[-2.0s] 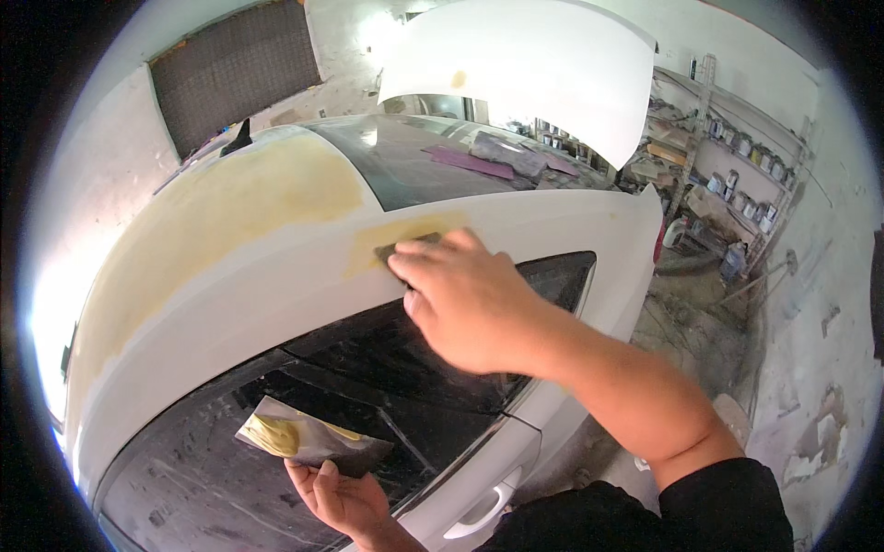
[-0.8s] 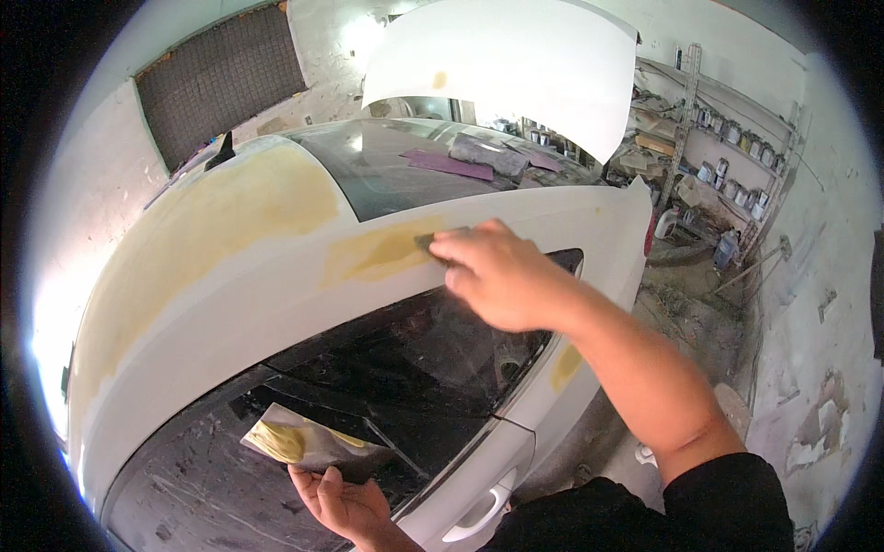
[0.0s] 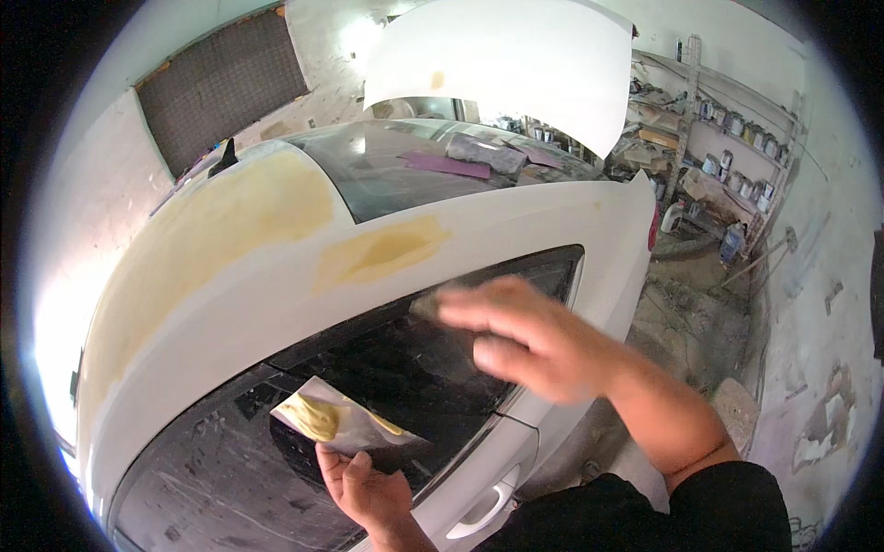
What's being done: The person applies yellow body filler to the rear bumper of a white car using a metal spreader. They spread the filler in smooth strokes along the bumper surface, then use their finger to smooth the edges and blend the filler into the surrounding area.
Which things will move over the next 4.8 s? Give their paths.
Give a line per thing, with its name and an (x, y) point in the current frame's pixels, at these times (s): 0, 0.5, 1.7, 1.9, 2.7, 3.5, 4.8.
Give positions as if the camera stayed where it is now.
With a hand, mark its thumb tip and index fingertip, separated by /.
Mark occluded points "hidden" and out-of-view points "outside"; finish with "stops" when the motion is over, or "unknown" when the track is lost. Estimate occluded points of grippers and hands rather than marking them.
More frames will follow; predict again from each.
metal palette with yellow filler: (343, 425) (327, 438) (365, 425) (360, 435) (417, 401) (706, 323) (718, 269)
small metal spreader: (437, 306) (408, 292) (495, 293) (462, 226) (511, 399) (730, 357) (731, 260)
left hand: (363, 458)/(329, 415) (338, 467)/(301, 424) (386, 459)/(346, 411) (380, 469)/(341, 425) (426, 441)/(394, 389) (710, 342)/(696, 311) (714, 273)/(713, 265)
right hand: (480, 359)/(448, 317) (426, 355)/(395, 329) (510, 339)/(495, 298) (470, 252)/(464, 221) (531, 431)/(505, 406) (730, 349)/(719, 334) (734, 266)/(726, 254)

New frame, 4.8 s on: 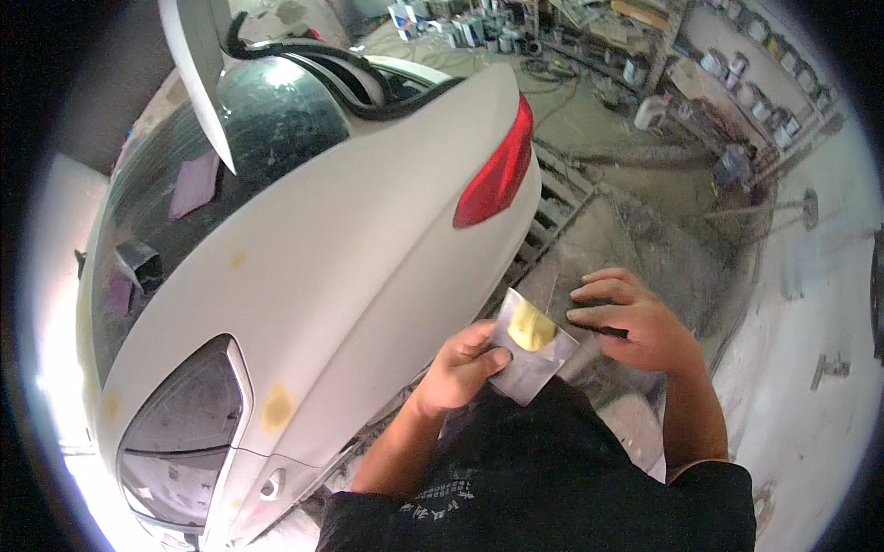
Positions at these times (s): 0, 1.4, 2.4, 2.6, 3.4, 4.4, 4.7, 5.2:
metal palette with yellow filler: (530, 346) (562, 116) (535, 39) (529, 31) (518, 93) (541, 109) stops
small metal spreader: (591, 324) (627, 114) (547, 20) (540, 25) (502, 57) (485, 92) stops
left hand: (508, 356)/(526, 330) (562, 113)/(544, 106) (547, 44)/(529, 39) (545, 36)/(526, 32) (524, 93)/(513, 95) (549, 106)/(538, 113) stops
right hand: (601, 333)/(576, 314) (620, 107)/(610, 110) (564, 33)/(549, 19) (558, 36)/(542, 25) (517, 57)/(503, 58) (506, 91)/(490, 95) stops

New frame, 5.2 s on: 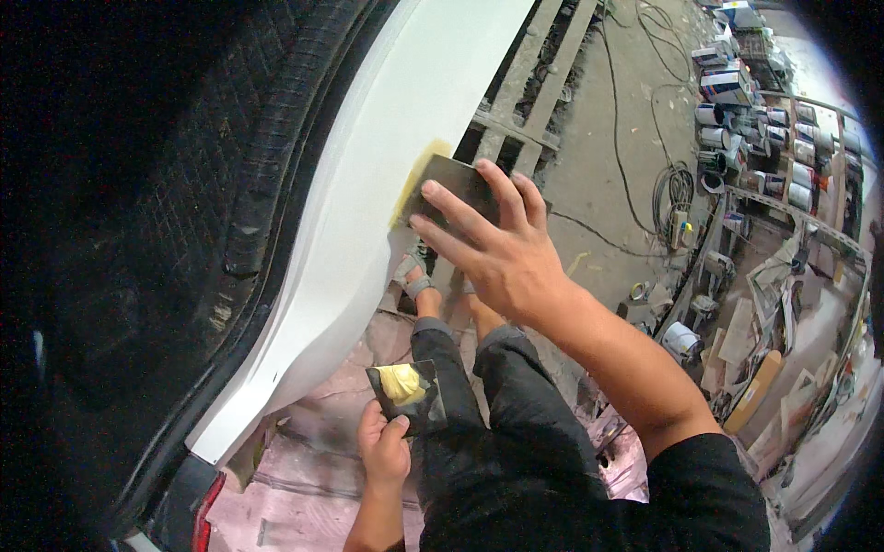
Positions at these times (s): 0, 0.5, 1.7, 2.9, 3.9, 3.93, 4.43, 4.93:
metal palette with yellow filler: (407, 395) (406, 397) (405, 393) (395, 392) (360, 380) (357, 378) (347, 343) (328, 362)
small metal spreader: (446, 195) (449, 163) (478, 170) (464, 200) (424, 221) (421, 228) (424, 352) (475, 150)
left hand: (407, 423)/(397, 388) (405, 423)/(394, 387) (402, 417)/(396, 383) (394, 416)/(387, 381) (365, 412)/(344, 359) (364, 412)/(342, 358) (349, 382)/(331, 328) (329, 395)/(303, 340)
right hand: (468, 269)/(425, 230) (472, 227)/(431, 197) (484, 228)/(457, 175) (451, 246)/(443, 201) (420, 276)/(413, 215) (418, 282)/(410, 222) (447, 403)/(420, 359) (464, 206)/(467, 158)

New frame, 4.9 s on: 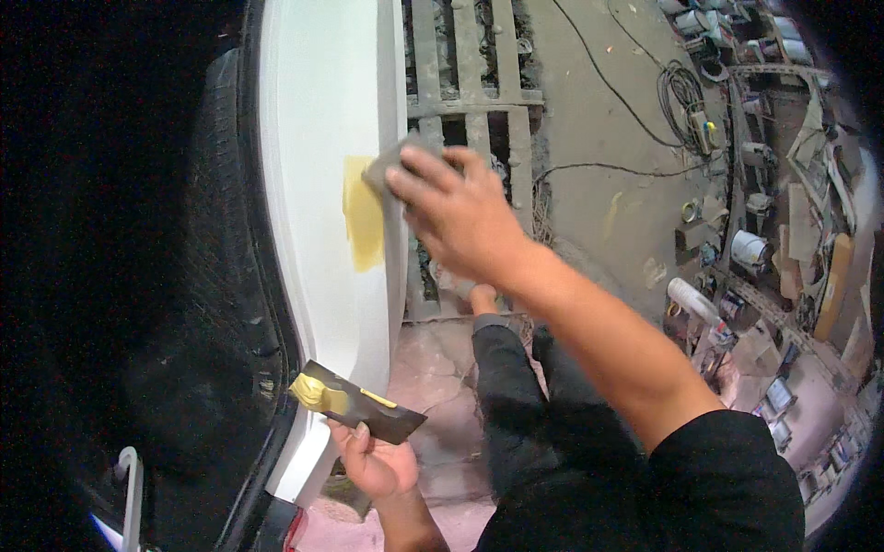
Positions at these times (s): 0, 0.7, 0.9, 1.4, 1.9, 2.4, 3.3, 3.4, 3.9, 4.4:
metal palette with yellow filler: (356, 402) (352, 377) (351, 382) (347, 370) (352, 369) (347, 375) (358, 371) (359, 370) (359, 374) (356, 378)
small metal spreader: (402, 167) (401, 164) (396, 230) (419, 265) (413, 287) (398, 178) (406, 149) (401, 189) (406, 159) (401, 152)
left hand: (362, 429)/(334, 388) (364, 410)/(333, 362) (364, 411)/(330, 366) (352, 397)/(324, 358) (363, 399)/(330, 354) (361, 405)/(327, 363) (370, 402)/(335, 360) (371, 401)/(337, 360) (371, 404)/(337, 363) (367, 410)/(334, 366)
right hand: (421, 221)/(396, 180) (415, 224)/(409, 177) (405, 274)/(392, 234) (441, 301)/(420, 263) (449, 337)/(415, 300) (411, 235)/(402, 192) (426, 207)/(390, 166) (427, 241)/(389, 201) (428, 229)/(398, 187) (431, 226)/(390, 183)

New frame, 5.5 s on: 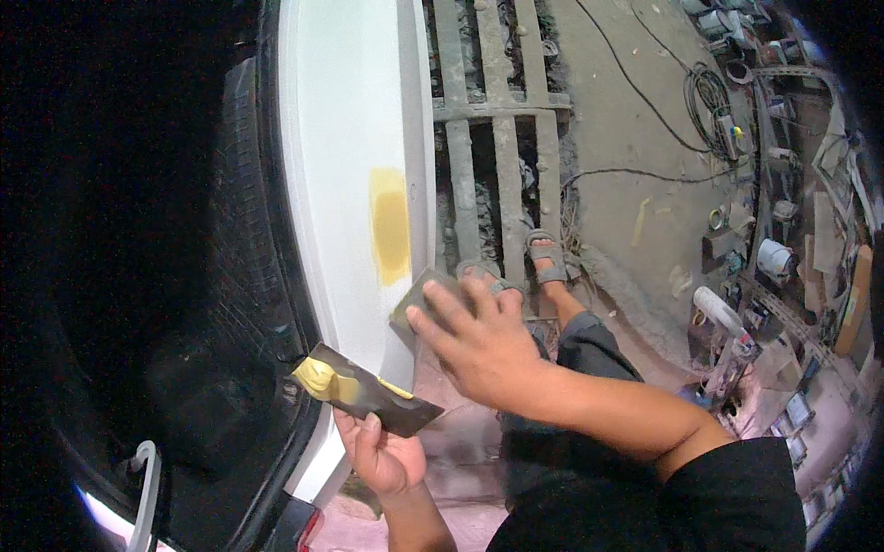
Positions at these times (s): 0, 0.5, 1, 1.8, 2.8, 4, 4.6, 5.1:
metal palette with yellow filler: (365, 391) (365, 393) (367, 396) (375, 399) (384, 367) (347, 203) (289, 87) hidden
small metal spreader: (427, 302) (400, 248) (409, 163) (418, 205) (479, 348) (642, 81) outside hidden
left hand: (376, 422)/(343, 376) (377, 424)/(343, 380) (375, 427)/(343, 382) (384, 437)/(347, 389) (411, 398)/(367, 369) (406, 315)/(321, 225) (284, 127)/(254, 75) unknown
right hand: (448, 341)/(415, 298) (417, 298)/(390, 251) (430, 229)/(409, 183) (435, 264)/(423, 220) (501, 384)/(474, 369) (690, 188)/(660, 110) outside unknown

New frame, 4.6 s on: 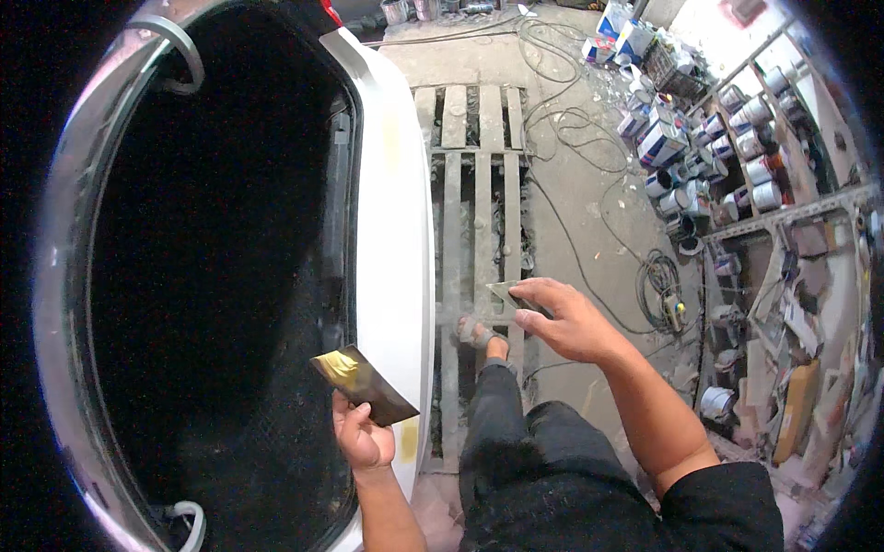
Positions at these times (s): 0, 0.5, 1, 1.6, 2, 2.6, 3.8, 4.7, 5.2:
metal palette with yellow filler: (363, 385) (323, 221) (294, 183) (300, 188) (327, 265) (325, 284) (318, 280) (312, 268) (309, 236)
small metal spreader: (515, 298) (349, 170) (351, 127) (398, 91) (378, 98) (366, 108) (361, 160) (380, 200) (372, 197)
left hand: (363, 406)/(345, 368) (316, 241)/(312, 219) (302, 193)/(292, 184) (305, 202)/(294, 193) (329, 282)/(322, 265) (325, 303)/(317, 282) (319, 298)/(311, 278) (308, 284)/(306, 266) (299, 253)/(299, 235)
right hand: (513, 317)/(508, 292) (363, 187)/(341, 168) (366, 153)/(338, 140) (411, 95)/(399, 93) (383, 107)/(376, 103) (374, 113)/(371, 114) (365, 173)/(363, 164) (387, 231)/(370, 207) (388, 227)/(355, 207)

